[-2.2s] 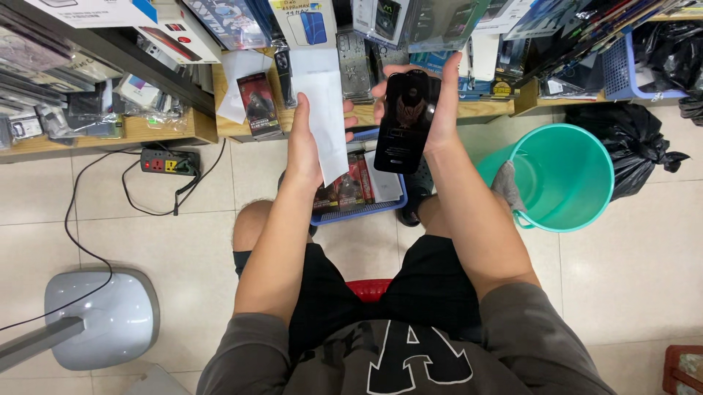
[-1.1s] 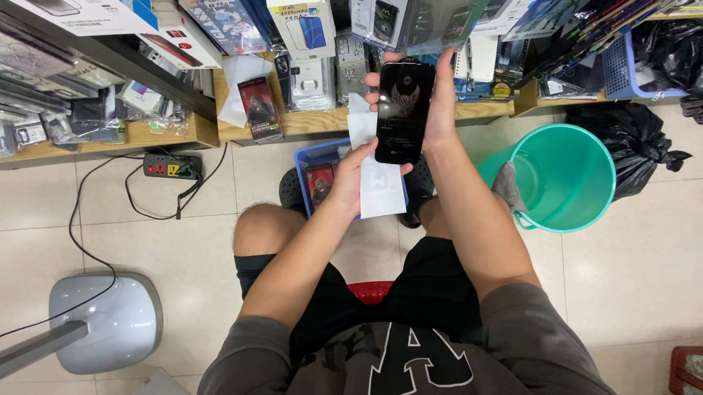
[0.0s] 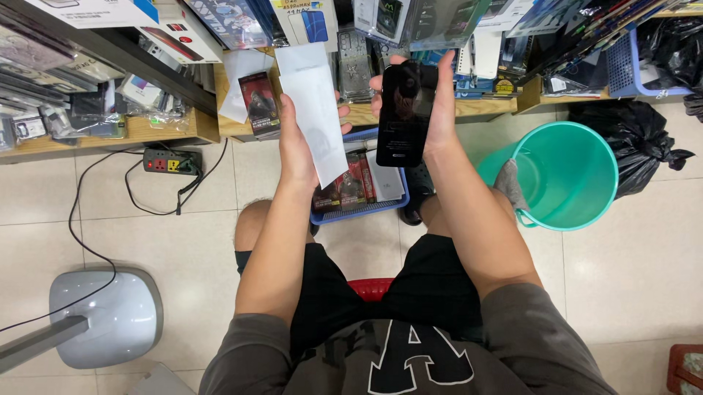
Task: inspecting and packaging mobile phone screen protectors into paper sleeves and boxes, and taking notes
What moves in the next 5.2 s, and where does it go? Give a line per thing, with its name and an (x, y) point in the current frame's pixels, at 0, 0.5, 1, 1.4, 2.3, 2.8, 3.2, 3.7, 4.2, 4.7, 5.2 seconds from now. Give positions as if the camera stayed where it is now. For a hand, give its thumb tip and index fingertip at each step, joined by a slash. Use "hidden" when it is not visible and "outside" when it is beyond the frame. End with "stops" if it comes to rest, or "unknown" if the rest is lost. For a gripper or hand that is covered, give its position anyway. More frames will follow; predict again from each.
black glass screen protector: (405, 114) (404, 109) (402, 104) (403, 104) (403, 105) (403, 102) (400, 103) (401, 101) (381, 81) (370, 118) (376, 130)
white paper sleeve: (314, 113) (316, 115) (314, 115) (315, 114) (312, 116) (314, 115) (315, 116) (315, 115) (373, 126) (364, 185) (362, 197)
left hand: (280, 99)/(326, 85) (283, 101)/(327, 87) (281, 99)/(326, 86) (282, 99)/(326, 86) (282, 100)/(325, 87) (283, 100)/(327, 88) (283, 101)/(327, 88) (284, 101)/(327, 88) (378, 122)/(374, 99) (337, 123)/(392, 118) (348, 130)/(399, 134)
right hand: (453, 55)/(392, 62) (451, 49)/(392, 55) (449, 45)/(391, 50) (448, 45)/(391, 49) (451, 49)/(391, 51) (449, 44)/(393, 47) (446, 46)/(389, 47) (445, 44)/(390, 46) (399, 60)/(390, 72) (460, 52)/(412, 45) (433, 92)/(391, 42)

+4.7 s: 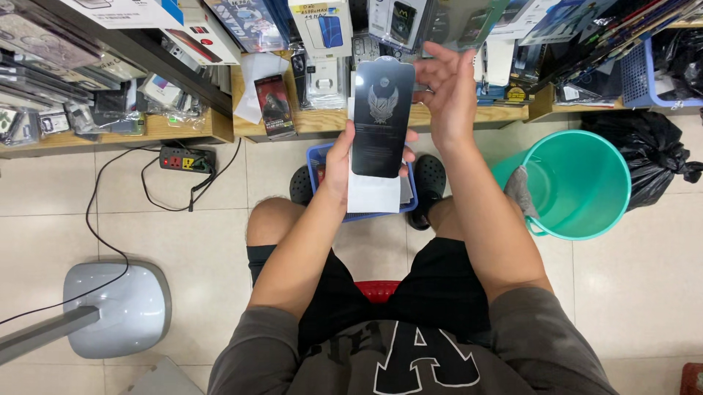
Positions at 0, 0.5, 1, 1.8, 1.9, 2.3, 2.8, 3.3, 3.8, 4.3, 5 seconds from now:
black glass screen protector: (381, 118) (387, 131) (433, 108) (397, 108) (401, 114) (437, 102) (424, 120) (454, 99) (447, 108) (437, 106) (431, 105)
white paper sleeve: (373, 184) (371, 196) (384, 170) (378, 167) (381, 174) (391, 161) (382, 164) (374, 175) (374, 186) (380, 190) (386, 185)
left hand: (350, 122)/(403, 120) (360, 130)/(410, 134) (382, 139)/(421, 150) (378, 125)/(404, 119) (376, 125)/(416, 128) (381, 131)/(418, 140) (376, 122)/(381, 119) (394, 143)/(376, 155) (401, 159)/(379, 167) (408, 157)/(403, 165) (406, 152)/(401, 160)
right hand: (472, 56)/(425, 50) (444, 93)/(404, 46) (484, 82)/(441, 42) (438, 66)/(420, 48) (462, 63)/(425, 40) (510, 48)/(450, 37) (468, 48)/(415, 64) (527, 40)/(464, 38) (502, 40)/(438, 55) (496, 43)/(433, 51) (492, 45)/(430, 51)

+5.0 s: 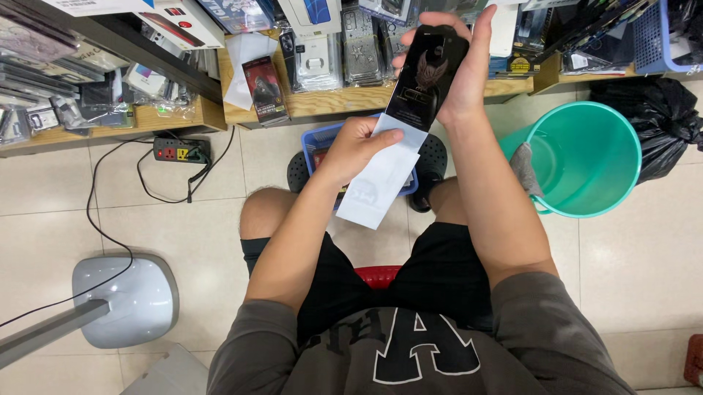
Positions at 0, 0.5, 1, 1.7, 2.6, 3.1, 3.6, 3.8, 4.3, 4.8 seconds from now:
black glass screen protector: (425, 83) (393, 91) hidden hidden hidden hidden hidden hidden hidden hidden
white paper sleeve: (381, 171) (376, 154) (364, 145) (370, 129) (389, 140) (395, 152) (409, 152) hidden hidden hidden
stack of white paper sleeves: hidden hidden (398, 164) (398, 164) (398, 164) (398, 164) (405, 152) (396, 131) (340, 97) (347, 70)
left hand: (401, 135)/(397, 144) (385, 116)/(384, 128) (369, 104)/(369, 112) (376, 124)/(358, 76) (303, 80)/(286, 61) (314, 70)/(301, 50) (322, 77)/(321, 60) (318, 80)/(311, 60) (324, 94)/(313, 68) (325, 81)/(314, 66)
right hand: (491, 12)/(422, 22) (451, 26)/(406, 35) (386, 89)/(369, 87) (387, 92)/(375, 77) (401, 131)/(401, 132) (381, 165)/(409, 151) (388, 165)/(425, 150) (373, 140)/(405, 133) (361, 110)/(357, 91) (362, 102)/(370, 89)

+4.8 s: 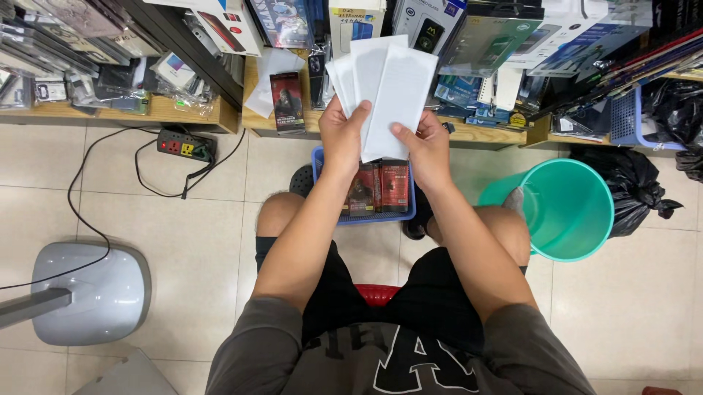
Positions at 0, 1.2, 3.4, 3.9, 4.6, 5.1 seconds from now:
stack of white paper sleeves: (382, 97) (389, 104) (257, 235) (260, 260) (268, 252) (359, 214)
left hand: (369, 102)/(360, 87) (384, 113)/(379, 97) (273, 247)/(229, 227) (273, 279)/(229, 262) (232, 260)/(227, 221) (370, 239)/(368, 199)
right hand: (394, 126)/(402, 116) (413, 114)/(413, 109) unknown

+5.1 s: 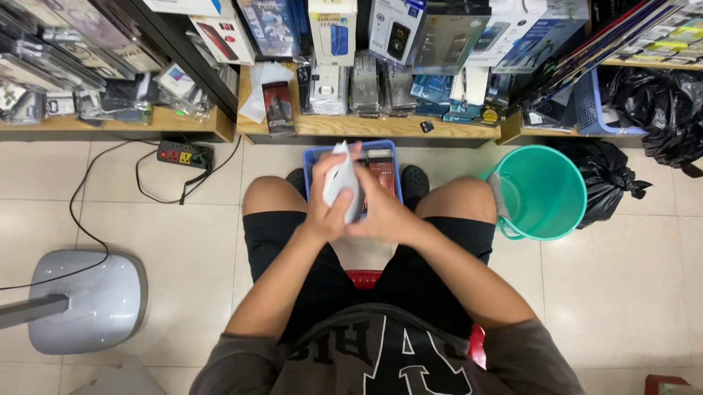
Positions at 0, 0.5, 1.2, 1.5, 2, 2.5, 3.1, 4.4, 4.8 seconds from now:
stack of white paper sleeves: (343, 184) (372, 90) (379, 105) (420, 84) (421, 73) (425, 82) (465, 63) (383, 164) (379, 186)
red screen protector box: (381, 176) (381, 176) (381, 176) (381, 176) (371, 178) (376, 180) (392, 138) (361, 243) (354, 252)
left hand: (350, 190)/(346, 156) (374, 88)/(379, 88) (369, 97)/(383, 94) (379, 157)/(372, 154) (387, 187)/(371, 159) (383, 191)/(371, 175) (391, 148)/(387, 115) (350, 245)/(338, 195) (342, 252)/(334, 203)
right hand: (338, 233)/(343, 159) (368, 119)/(387, 84) (371, 122)/(369, 106) (408, 85)/(412, 79) (405, 77)/(413, 79) (412, 81)/(419, 83) (460, 62)/(460, 59) (390, 178)/(385, 168) (378, 204)/(380, 196)

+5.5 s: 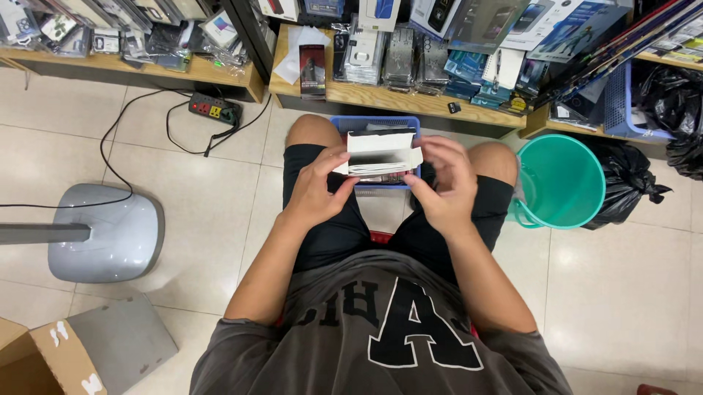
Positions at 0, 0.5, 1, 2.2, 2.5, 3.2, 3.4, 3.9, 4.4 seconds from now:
stack of white paper sleeves: (379, 168) (355, 177) hidden hidden hidden hidden hidden hidden hidden
red screen protector box: (379, 165) (352, 185) (360, 180) (346, 184) (347, 190) (343, 191) (342, 191) (354, 172) (322, 172)
left hand: (355, 178)/(347, 153) (346, 188)/(346, 166) (341, 170)/(341, 145) (339, 156)/(343, 153) (340, 168)/(342, 164) (345, 165)/(338, 165) (345, 160)/(339, 161) (370, 168)/(335, 131) (281, 132)/(313, 119)
right hand: (404, 174)/(426, 147) (376, 179)/(381, 159) (380, 176)/(385, 160) (373, 167)/(375, 153) (374, 170)/(372, 163) (365, 173)/(366, 164) (365, 170)/(366, 160) (347, 183)/(365, 153) (346, 198)/(341, 183)

